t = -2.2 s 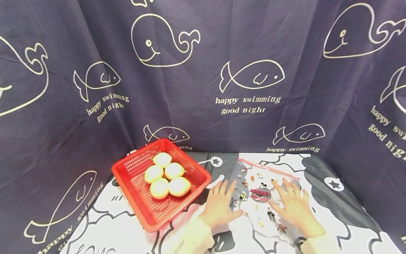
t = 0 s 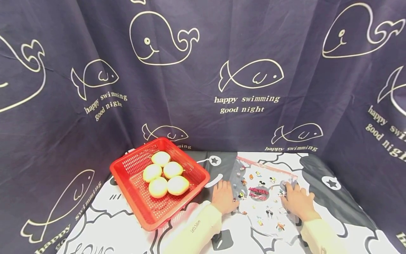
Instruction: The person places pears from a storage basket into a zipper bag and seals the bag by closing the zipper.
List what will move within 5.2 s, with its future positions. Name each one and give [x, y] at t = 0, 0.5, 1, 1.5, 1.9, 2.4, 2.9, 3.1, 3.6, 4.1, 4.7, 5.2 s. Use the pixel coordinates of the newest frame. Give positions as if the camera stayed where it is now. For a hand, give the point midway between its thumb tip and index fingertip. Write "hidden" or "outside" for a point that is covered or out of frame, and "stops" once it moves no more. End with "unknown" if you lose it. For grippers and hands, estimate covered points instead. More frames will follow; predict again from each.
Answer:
clear zipper bag with cartoon print: [263, 196] [262, 196] [262, 189] [262, 183] [266, 181] [264, 178] [260, 176] [259, 176] [259, 178] [262, 180] [263, 180] [264, 175]
left hand: [237, 193] [236, 190] [234, 183] [232, 180] [232, 181] [229, 183] [228, 187] [228, 188] [228, 190] [229, 192] [229, 193] [228, 188]
right hand: [290, 191] [290, 187] [290, 177] [294, 172] [300, 173] [302, 174] [301, 172] [299, 168] [286, 151] [281, 140] [283, 144] [281, 142]

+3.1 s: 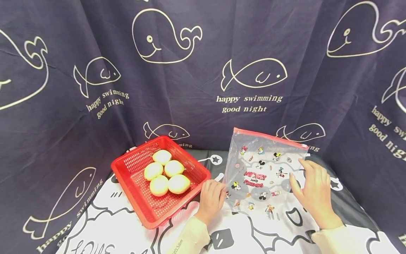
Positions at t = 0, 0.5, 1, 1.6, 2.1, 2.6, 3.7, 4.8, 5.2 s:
clear zipper bag with cartoon print: [262, 176] [262, 177] [264, 179] [265, 179] [266, 175] [265, 168] [255, 181] [251, 183] [250, 183]
left hand: [229, 187] [229, 189] [231, 192] [231, 192] [230, 188] [228, 176] [235, 163] [237, 169] [237, 168]
right hand: [302, 168] [288, 151] [283, 140] [286, 144] [283, 142] [279, 145] [268, 164] [264, 172] [264, 173]

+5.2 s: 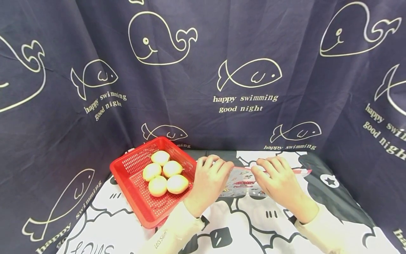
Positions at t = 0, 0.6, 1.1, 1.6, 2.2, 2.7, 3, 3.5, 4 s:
clear zipper bag with cartoon print: [246, 181] [247, 181] [247, 179] [245, 177] [245, 170] [241, 171] [241, 172] [240, 173] [234, 177]
left hand: [234, 167] [237, 166] [240, 168] [241, 169] [243, 172] [240, 170] [241, 172] [237, 174] [230, 171]
right hand: [260, 171] [262, 167] [264, 162] [258, 161] [256, 164] [256, 166] [257, 168] [259, 170] [262, 169]

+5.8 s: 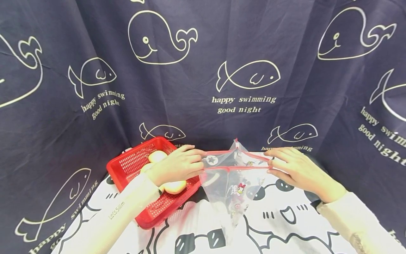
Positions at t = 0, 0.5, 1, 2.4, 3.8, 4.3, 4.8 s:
clear zipper bag with cartoon print: [235, 183] [236, 185] [241, 183] [252, 192] [258, 202] [259, 202] [258, 197]
left hand: [204, 171] [203, 172] [205, 177] [219, 190] [228, 205] [226, 201] [228, 197]
right hand: [274, 169] [275, 169] [279, 165] [273, 167] [251, 182] [254, 182] [255, 176]

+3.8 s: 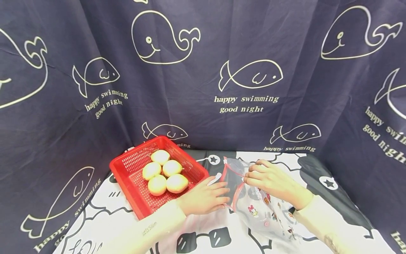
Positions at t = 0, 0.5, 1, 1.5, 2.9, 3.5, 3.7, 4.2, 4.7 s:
left hand: [230, 205] [227, 201] [230, 196] [231, 201] [234, 211] [231, 208] [228, 204] [210, 189] [200, 184]
right hand: [253, 182] [256, 182] [257, 175] [259, 177] [261, 183] stops

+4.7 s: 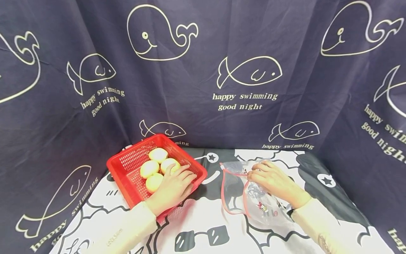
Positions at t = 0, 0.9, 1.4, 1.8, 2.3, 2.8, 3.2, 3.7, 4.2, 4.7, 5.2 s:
left hand: [198, 183] [182, 175] [181, 178] [179, 181] [178, 183] [176, 184] [181, 182] stops

